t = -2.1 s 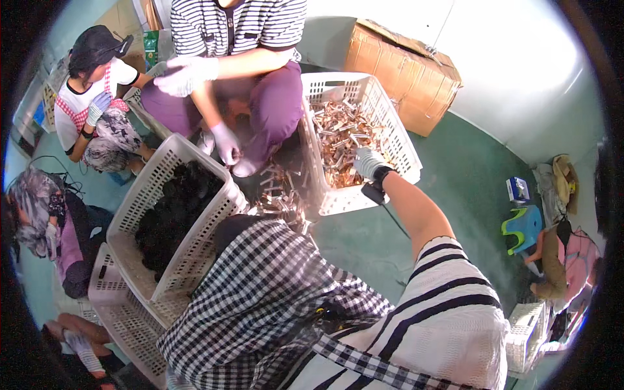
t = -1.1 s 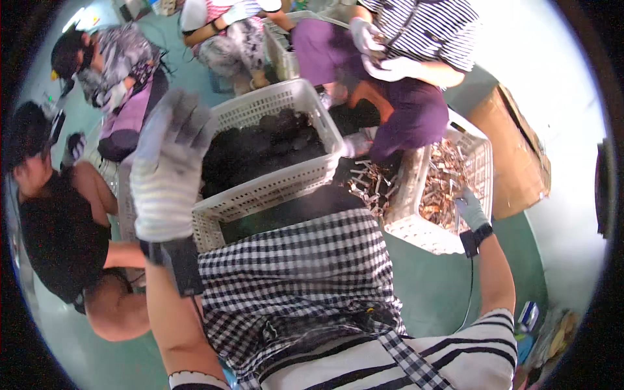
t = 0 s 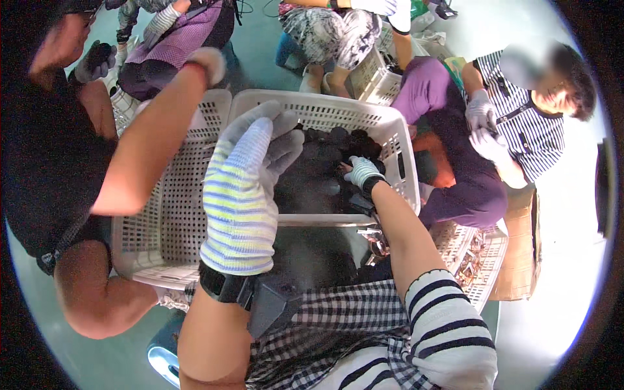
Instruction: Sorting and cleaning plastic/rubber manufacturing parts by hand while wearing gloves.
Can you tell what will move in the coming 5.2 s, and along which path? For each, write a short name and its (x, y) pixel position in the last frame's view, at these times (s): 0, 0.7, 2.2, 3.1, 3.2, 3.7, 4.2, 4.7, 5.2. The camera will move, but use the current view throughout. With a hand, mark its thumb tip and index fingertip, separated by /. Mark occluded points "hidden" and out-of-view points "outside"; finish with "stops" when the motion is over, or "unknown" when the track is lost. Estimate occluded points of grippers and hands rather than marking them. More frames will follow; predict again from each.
white basket of black discs: (327, 161) (327, 161) (327, 161) (327, 161) (327, 161) (327, 161) (327, 161) (327, 161) (306, 166)
black round plastic disc: hidden (371, 114) (294, 195) (331, 295) (333, 295) (300, 248) (244, 172) hidden hidden
rose-gold forked metal clip: hidden (387, 126) (379, 263) (344, 310) (345, 309) (321, 260) (368, 145) hidden hidden
left hand: (260, 124)/(271, 108) (314, 116)/(318, 115) (226, 128)/(313, 114) (295, 255)/(363, 245) (303, 257)/(365, 246) (258, 193)/(326, 199) (256, 162)/(248, 126) (219, 160)/(220, 139) (186, 236)/(183, 230)
right hand: (346, 177)/(352, 164) (371, 129)/(372, 121) (476, 304)/(344, 290) (354, 310)/(330, 336) (352, 309)/(329, 337) (328, 289)/(304, 263) (351, 183)/(327, 183) (304, 224)/(308, 195) (317, 229)/(321, 222)

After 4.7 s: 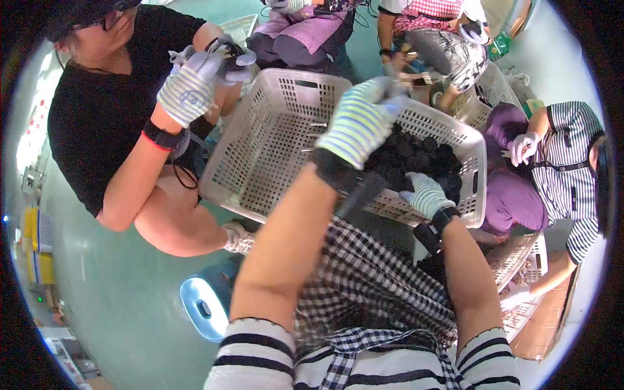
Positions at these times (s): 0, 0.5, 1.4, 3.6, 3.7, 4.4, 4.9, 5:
white perforated basket, nearly empty: (275, 144) (283, 153) (279, 147) (309, 135) stops
black round plastic disc: hidden hidden hidden hidden hidden hidden (411, 239) (424, 252)
handful of rose-gold metal clips: hidden hidden hidden (498, 318) (498, 318) (524, 323) (519, 289) (520, 265)
left hand: (402, 100)/(400, 92) (285, 184)/(282, 179) (287, 188)/(284, 184) (371, 174)/(372, 164) (369, 173)/(371, 162) (407, 186)/(409, 177) (410, 241)/(406, 231) (413, 264)/(406, 255)
right hand: (404, 193)/(411, 173) (406, 207)/(410, 204) (408, 209)/(406, 208) (481, 315)/(487, 319) (480, 314)/(485, 320) (504, 328)/(505, 324) (518, 302)/(518, 299) (513, 283)/(514, 277)

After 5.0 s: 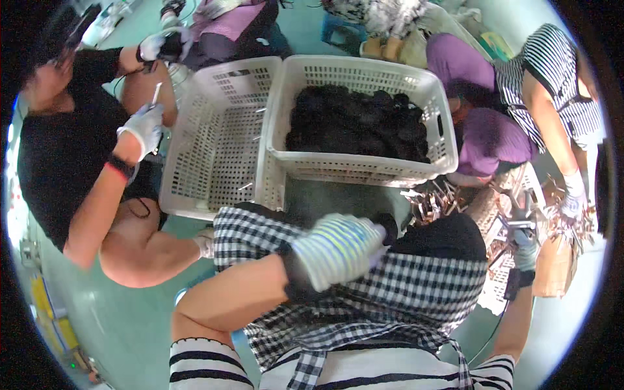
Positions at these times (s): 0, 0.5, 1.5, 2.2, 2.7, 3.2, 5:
white perforated basket, nearly empty: (224, 139) (224, 139) (224, 139) (224, 139) (224, 139) (224, 139) (220, 320)
small blue plastic stool: hidden hidden (194, 319) (194, 319) (196, 319) (151, 333) (151, 333)
black round plastic disc: (384, 229) (376, 217) hidden hidden hidden hidden hidden
handful of rose-gold metal clips: (519, 214) (383, 181) (232, 192) (232, 192) (232, 192) (232, 192) (243, 349)
left hand: (373, 249)/(363, 238) (379, 261)/(368, 252) (406, 242)/(406, 236) (235, 222)/(232, 204) (242, 326)/(225, 310) (196, 265)/(200, 260) (217, 385)/(217, 387)
right hand: (514, 229)/(514, 220) (406, 188)/(394, 187) (374, 217)/(376, 212) (451, 136)/(444, 122) (525, 128)/(525, 116) (555, 192)/(549, 185) (441, 249)/(436, 231)

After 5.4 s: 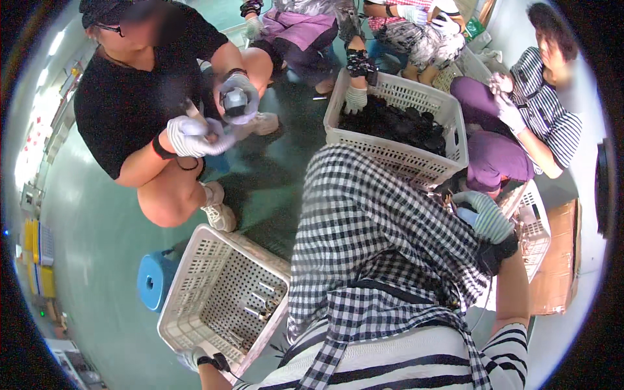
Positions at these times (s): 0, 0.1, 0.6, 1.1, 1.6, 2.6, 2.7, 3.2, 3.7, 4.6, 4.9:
white perforated basket, nearly empty: (232, 300) (226, 305) (197, 306) stops
handful of rose-gold metal clips: hidden hidden hidden hidden hidden (471, 280) (473, 278) (475, 276) (505, 272) (399, 154) (319, 167)
left hand: (190, 347)/(177, 350) (185, 334)/(166, 332) (181, 264)/(160, 250) (176, 238)/(167, 229) (258, 64)/(254, 52) (280, 63)/(284, 65) (280, 68)/(283, 65) (261, 48)/(263, 44) (252, 176)/(250, 150) (310, 177)/(303, 163) (308, 175)/(300, 154)
right hand: (460, 211)/(456, 201) (457, 211)/(453, 200) (444, 247)/(442, 229) (475, 260)/(476, 239) (512, 260)/(523, 256) (476, 277)/(484, 263) (480, 277)/(484, 265) (479, 272)/(485, 266) (507, 272)/(510, 264) (385, 157)/(370, 141) (320, 170)/(301, 158)

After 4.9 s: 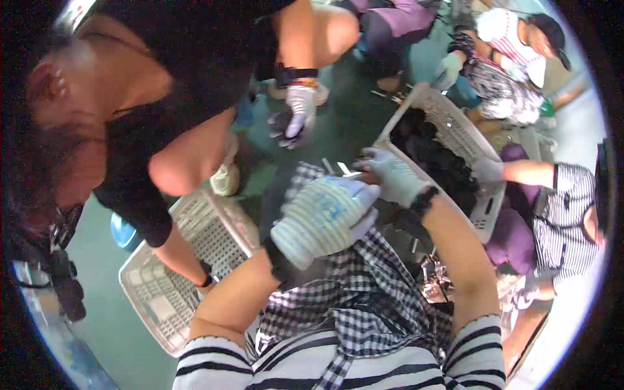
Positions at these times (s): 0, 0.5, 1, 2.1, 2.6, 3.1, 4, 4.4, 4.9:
handful of rose-gold metal clips: (363, 171) (330, 161) (330, 161) (330, 161) (330, 161) (330, 161) (330, 161) (330, 161) hidden
handful of rose-gold metal clips: hidden hidden hidden hidden hidden (456, 337) (431, 228) (342, 171) (342, 171)
left hand: (374, 214)/(377, 189) (360, 208)/(371, 194) (300, 175)/(306, 163) (367, 181)/(359, 161) (390, 88)/(387, 74) (383, 62)/(384, 48) (344, 203)/(354, 189) (341, 200)/(350, 186) (323, 186)/(326, 171)
right hand: (371, 188)/(360, 168) (436, 216)/(434, 196) (487, 306)/(495, 299) (431, 313)/(431, 313) (436, 316)/(437, 317) (471, 331)/(469, 331) (468, 242)/(465, 240) (406, 196)/(408, 171) (419, 230)/(416, 199)

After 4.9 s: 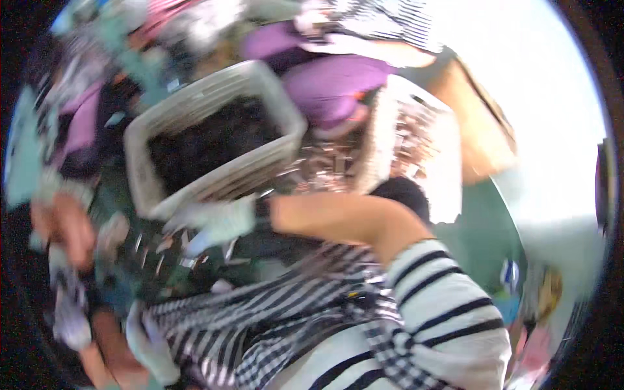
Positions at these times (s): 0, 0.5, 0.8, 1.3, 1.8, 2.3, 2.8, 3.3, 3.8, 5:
handful of rose-gold metal clips: hidden hidden hidden hidden hidden (386, 182) (431, 155) (405, 138) (195, 253) (182, 243)
right hand: (195, 260)/(172, 244) (355, 136)/(345, 122) (411, 193)/(409, 174) (399, 194)/(387, 183) (377, 194)/(376, 187) (394, 193)/(385, 188) (436, 159)/(428, 151) (399, 122)/(397, 111) (193, 239)/(179, 237) (415, 176)/(419, 160)

